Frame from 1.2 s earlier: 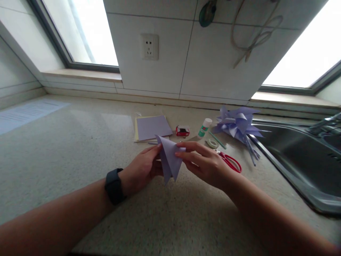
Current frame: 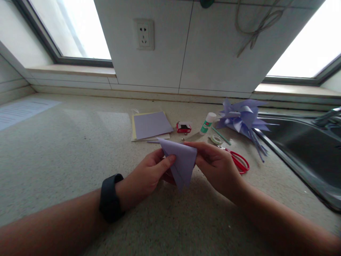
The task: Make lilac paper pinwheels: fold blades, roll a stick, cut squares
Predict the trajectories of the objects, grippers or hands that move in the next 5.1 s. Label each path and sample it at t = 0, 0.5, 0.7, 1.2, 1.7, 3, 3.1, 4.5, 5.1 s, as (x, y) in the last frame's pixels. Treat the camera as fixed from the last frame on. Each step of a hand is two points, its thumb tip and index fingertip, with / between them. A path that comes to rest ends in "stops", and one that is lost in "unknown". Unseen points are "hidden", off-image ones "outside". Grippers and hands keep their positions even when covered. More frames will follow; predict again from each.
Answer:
folded lilac paper triangle: (181, 161) (179, 160) (182, 163) (178, 166) (181, 168) (179, 173) (178, 172) (185, 156) (186, 153)
left hand: (179, 155)/(180, 155) (177, 156)/(177, 150) (180, 159)/(180, 153) (175, 153)/(177, 153) (176, 153)/(178, 156) (171, 150)/(174, 156) (170, 150)/(173, 156) (183, 171)/(181, 176) (184, 173)/(182, 178)
right hand: (192, 155)/(183, 146) (191, 158)/(182, 147) (192, 157)/(181, 146) (194, 166)/(179, 151) (184, 161)/(182, 160) (182, 166)/(181, 165) (181, 166)/(181, 165) (189, 151)/(187, 151) (191, 149)/(190, 148)

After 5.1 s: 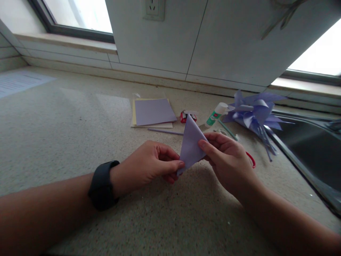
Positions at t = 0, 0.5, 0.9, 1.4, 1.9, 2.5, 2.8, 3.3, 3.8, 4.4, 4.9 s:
folded lilac paper triangle: (191, 144) (193, 143) (193, 143) (193, 146) (197, 155) (201, 163) (203, 166) (204, 169) (205, 168) (192, 179) (186, 172)
left hand: (187, 165)/(184, 171) (187, 170)/(185, 172) (186, 170)/(184, 173) (185, 177)/(180, 178) (183, 185)/(181, 189) (182, 190)/(176, 193) (180, 191)/(177, 194) (182, 192)/(177, 196) (182, 191)/(177, 194) (194, 172)/(188, 177) (189, 159)/(186, 167)
right hand: (198, 140)/(196, 139) (200, 138)/(197, 138) (199, 139)/(198, 138) (198, 140)/(192, 142) (201, 140)/(199, 147) (205, 138)/(204, 147) (206, 137)/(200, 143) (207, 137)/(205, 143) (211, 134)/(213, 143) (194, 140)/(198, 152) (189, 148)/(195, 162)

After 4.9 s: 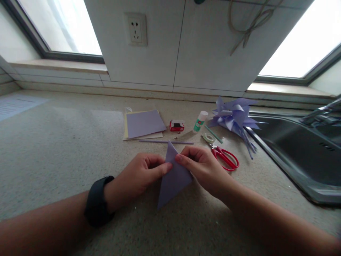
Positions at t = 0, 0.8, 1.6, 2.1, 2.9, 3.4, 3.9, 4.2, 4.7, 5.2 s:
folded lilac paper triangle: (173, 178) (165, 177) (171, 166) (181, 166) (167, 173) (162, 160) (162, 175) (167, 171) (169, 170) (166, 173)
thin lilac paper stick: (166, 142) (166, 142) (166, 142) (166, 142) (166, 142) (166, 142) (166, 142) (166, 142) (169, 141) (164, 135)
left hand: (175, 165)/(174, 173) (163, 148)/(162, 153) (156, 141)/(157, 143) (160, 146)/(162, 149) (169, 158)/(169, 162) (161, 146)/(161, 150) (167, 163)/(166, 157) (165, 171)/(171, 165) (158, 175)/(170, 159) (158, 176)/(161, 146)
right hand: (174, 155)/(181, 167) (173, 164)/(181, 175) (178, 155)/(183, 166) (182, 157)/(193, 167) (175, 171)/(193, 180) (184, 156)/(193, 169) (175, 186)/(165, 178) (180, 182)/(175, 179) (182, 175)/(178, 178) (173, 204)/(164, 163)

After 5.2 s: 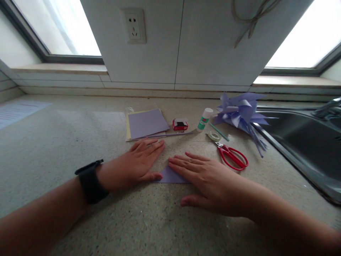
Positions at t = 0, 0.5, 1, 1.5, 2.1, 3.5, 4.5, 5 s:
folded lilac paper triangle: (172, 175) (180, 168) (178, 167) (182, 160) (175, 169) (155, 138) (156, 138) (157, 140)
red-handled scissors: (229, 154) (229, 154) (229, 154) (229, 154) (229, 154) (249, 173) (215, 162) (218, 163)
left hand: (163, 178)/(165, 147) (157, 183)/(166, 148) (158, 189)/(171, 151) (171, 164)/(177, 163) (171, 162)/(172, 169) (148, 135)/(157, 138) stops
right hand: (181, 208)/(169, 165) (187, 181)/(178, 156) (190, 171)/(180, 162) (187, 151)/(183, 156) (179, 168)/(178, 164) (249, 181)/(249, 179) (231, 162)/(213, 181) (231, 162)/(213, 180)

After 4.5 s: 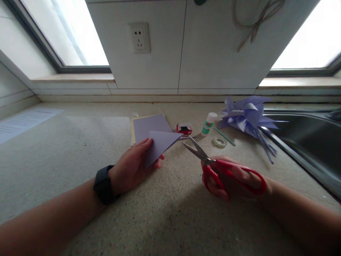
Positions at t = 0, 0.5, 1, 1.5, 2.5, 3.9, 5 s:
folded lilac paper triangle: (159, 144) (161, 145) (164, 151) (166, 159) (167, 171) (167, 174) (172, 183)
red-handled scissors: (220, 169) (222, 170) (227, 171) (232, 177) (232, 185) (228, 187) (224, 195)
left hand: (153, 140)/(160, 144) (154, 141)/(160, 145) (157, 146)/(162, 146) (164, 168)/(166, 165) (165, 177)/(167, 180) (167, 180)/(169, 190) (170, 187)/(172, 197)
right hand: (237, 169)/(218, 189) (237, 169)/(218, 188) (243, 170)/(221, 186) (253, 186)/(233, 194) (251, 199)/(228, 199) (243, 209)/(232, 195) (231, 219)/(231, 202)

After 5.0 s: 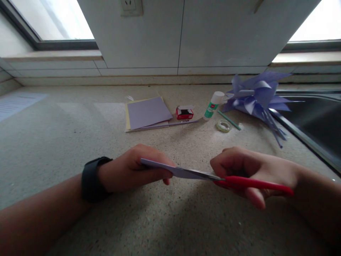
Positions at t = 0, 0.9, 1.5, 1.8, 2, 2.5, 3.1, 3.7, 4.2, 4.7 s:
folded lilac paper triangle: (172, 170) (172, 171) (172, 172) (172, 172) (173, 172) (173, 171) (171, 153) (177, 155) (179, 154) (179, 158)
red-handled scissors: (232, 182) (228, 184) (228, 185) (228, 184) (228, 184) (226, 184) (246, 159) (227, 132) (229, 133) (231, 133)
left hand: (169, 174)/(172, 184) (170, 177)/(173, 185) (169, 178)/(175, 185) (170, 178)/(176, 185) (169, 178)/(175, 185) (170, 178)/(174, 187) (170, 167)/(187, 146) (180, 174)/(193, 153) (183, 179)/(188, 156) (158, 170)/(180, 136)
right hand: (242, 210)/(239, 189) (236, 220)/(234, 190) (237, 222)/(233, 190) (234, 219)/(232, 190) (235, 221)/(232, 190) (230, 218)/(231, 190) (260, 179)/(236, 173) (194, 152)/(199, 135) (196, 153)/(206, 137) (199, 150)/(208, 135)

